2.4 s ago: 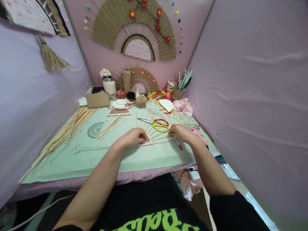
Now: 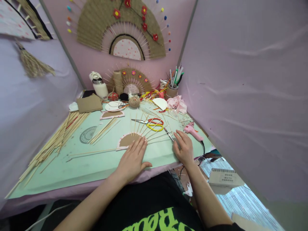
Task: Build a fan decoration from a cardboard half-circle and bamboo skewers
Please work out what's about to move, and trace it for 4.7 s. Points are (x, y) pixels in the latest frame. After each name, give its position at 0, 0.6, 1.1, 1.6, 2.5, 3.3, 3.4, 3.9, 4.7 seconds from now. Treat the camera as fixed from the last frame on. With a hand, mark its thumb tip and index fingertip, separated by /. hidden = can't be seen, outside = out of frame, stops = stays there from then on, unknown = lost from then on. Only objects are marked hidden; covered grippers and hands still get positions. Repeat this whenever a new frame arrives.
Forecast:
right hand: (175, 141)/(173, 132) (175, 141)/(170, 135) (174, 141)/(170, 137) (174, 141)/(170, 137) (170, 137)/(171, 130) (174, 135)/(173, 129) (177, 129)/(175, 124) (170, 123)/(168, 126) (168, 122)/(164, 122)

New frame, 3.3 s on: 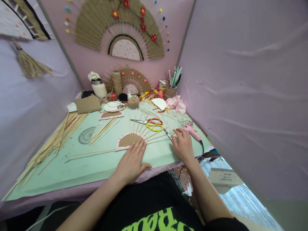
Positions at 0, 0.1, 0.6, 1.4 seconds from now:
right hand: (174, 135)/(173, 129) (176, 129)/(175, 124) (170, 124)/(168, 126) (168, 122)/(164, 122)

